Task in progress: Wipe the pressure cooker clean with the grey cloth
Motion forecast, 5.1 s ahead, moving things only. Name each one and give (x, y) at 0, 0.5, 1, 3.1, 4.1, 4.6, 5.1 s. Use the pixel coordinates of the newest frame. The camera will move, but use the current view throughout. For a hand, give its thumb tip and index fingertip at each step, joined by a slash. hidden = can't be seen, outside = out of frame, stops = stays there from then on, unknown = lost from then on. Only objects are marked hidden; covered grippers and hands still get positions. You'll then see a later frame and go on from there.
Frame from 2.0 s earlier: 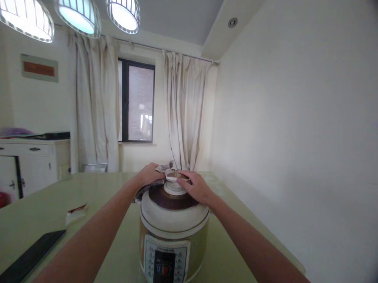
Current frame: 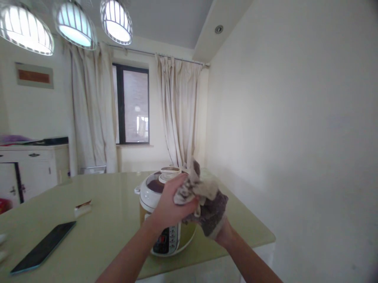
grey patterned cloth: (204, 200) (207, 169) (183, 164) (188, 174) (188, 173) (191, 180) (168, 194)
left hand: (200, 198)/(199, 190) (172, 182)/(171, 167) (163, 179)/(164, 169) (161, 177)/(164, 169) (162, 178)/(164, 169) (161, 177)/(164, 169) (145, 166)/(151, 160)

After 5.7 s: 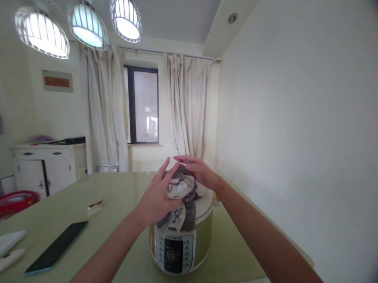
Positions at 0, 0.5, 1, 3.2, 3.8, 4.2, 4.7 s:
grey patterned cloth: (180, 197) (160, 182) (166, 174) (162, 183) (165, 185) (164, 175) (163, 191)
left hand: (181, 196)/(180, 165) (162, 176)/(163, 172) (170, 170)/(170, 167) (160, 178)/(161, 171) (168, 181)/(168, 174) (171, 172)/(170, 170) (171, 189)/(169, 181)
right hand: (184, 169)/(176, 162) (177, 175)/(175, 171) (178, 175)/(177, 169) (181, 194)/(170, 191) (179, 171)/(175, 172) (177, 175)/(177, 170) (176, 178)/(178, 172)

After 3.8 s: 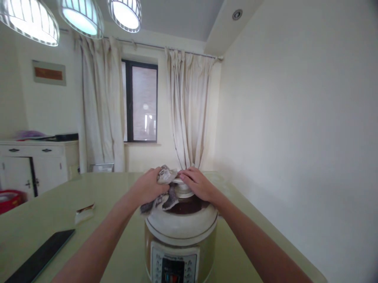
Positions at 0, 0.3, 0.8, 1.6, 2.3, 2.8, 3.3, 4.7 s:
grey patterned cloth: (163, 192) (162, 180) (161, 200) (164, 193) (158, 185) (162, 182) (159, 201) (205, 188)
left hand: (166, 187)/(166, 178) (170, 176)/(169, 174) (171, 198)/(168, 187) (176, 189)/(173, 183) (170, 191)/(179, 182) (171, 178)/(171, 177) (165, 199)/(165, 198) (187, 174)/(187, 165)
right hand: (179, 177)/(175, 177) (177, 181)/(177, 175) (176, 184)/(178, 177) (179, 172)/(183, 179) (179, 172)/(183, 180) (179, 172)/(184, 179) (178, 171)/(182, 179) (207, 192)/(204, 173)

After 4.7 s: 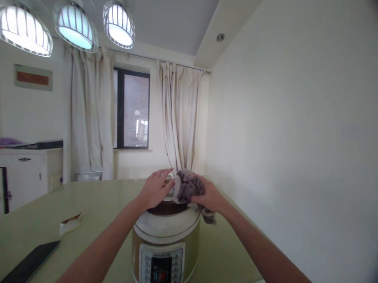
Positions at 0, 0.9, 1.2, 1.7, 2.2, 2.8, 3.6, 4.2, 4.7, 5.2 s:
grey patterned cloth: (190, 189) (189, 196) (188, 197) (189, 187) (189, 196) (188, 184) (187, 202) (141, 198) (150, 183) (157, 175)
left hand: (175, 178)/(175, 170) (175, 186)/(172, 181) (175, 186)/(172, 181) (176, 189)/(172, 181) (174, 182)/(173, 182) (173, 180)/(173, 182) (164, 172)/(168, 176) (151, 205)/(136, 175) (161, 183)/(158, 178) (161, 175)/(158, 175)
right hand: (192, 193)/(190, 176) (186, 205)/(185, 190) (185, 204)/(183, 188) (184, 188)/(184, 182) (186, 202)/(185, 193) (184, 184)/(186, 183) (185, 204)/(185, 194) (128, 208)/(129, 178) (169, 180)/(165, 181) (170, 182)/(167, 179)

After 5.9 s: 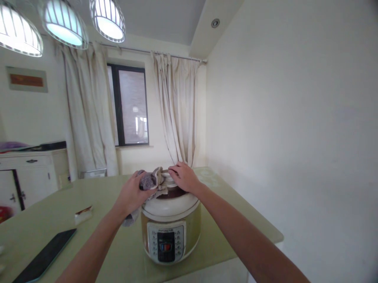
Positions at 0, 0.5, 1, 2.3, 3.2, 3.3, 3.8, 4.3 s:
grey patterned cloth: (151, 183) (160, 181) (155, 170) (189, 172) (186, 169) (188, 176) (190, 180) (188, 200)
left hand: (156, 185)/(152, 179) (160, 186)/(158, 178) (160, 171)/(158, 170) (180, 166)/(181, 156) (174, 173)/(175, 169) (174, 173)/(175, 169) (172, 177)/(174, 171) (172, 176)/(175, 171)
right hand: (169, 171)/(168, 172) (172, 164)/(171, 171) (175, 165)/(169, 169) (183, 175)/(188, 158) (185, 172)/(184, 164) (186, 180)/(186, 170) (189, 180)/(193, 172) (187, 197)/(188, 181)

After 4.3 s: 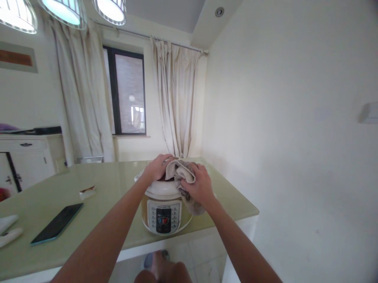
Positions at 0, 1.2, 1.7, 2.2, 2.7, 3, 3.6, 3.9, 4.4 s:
grey patterned cloth: (184, 178) (185, 172) (186, 177) (188, 168) (183, 180) (186, 169) (183, 180) (187, 169) (189, 170)
right hand: (183, 176)/(184, 164) (181, 168)/(184, 162) (183, 171)/(186, 163) (184, 160)/(188, 158) (179, 173)/(184, 166) (182, 159)/(187, 157) (174, 181)/(181, 161) (181, 166)/(186, 158) (184, 164)/(189, 161)

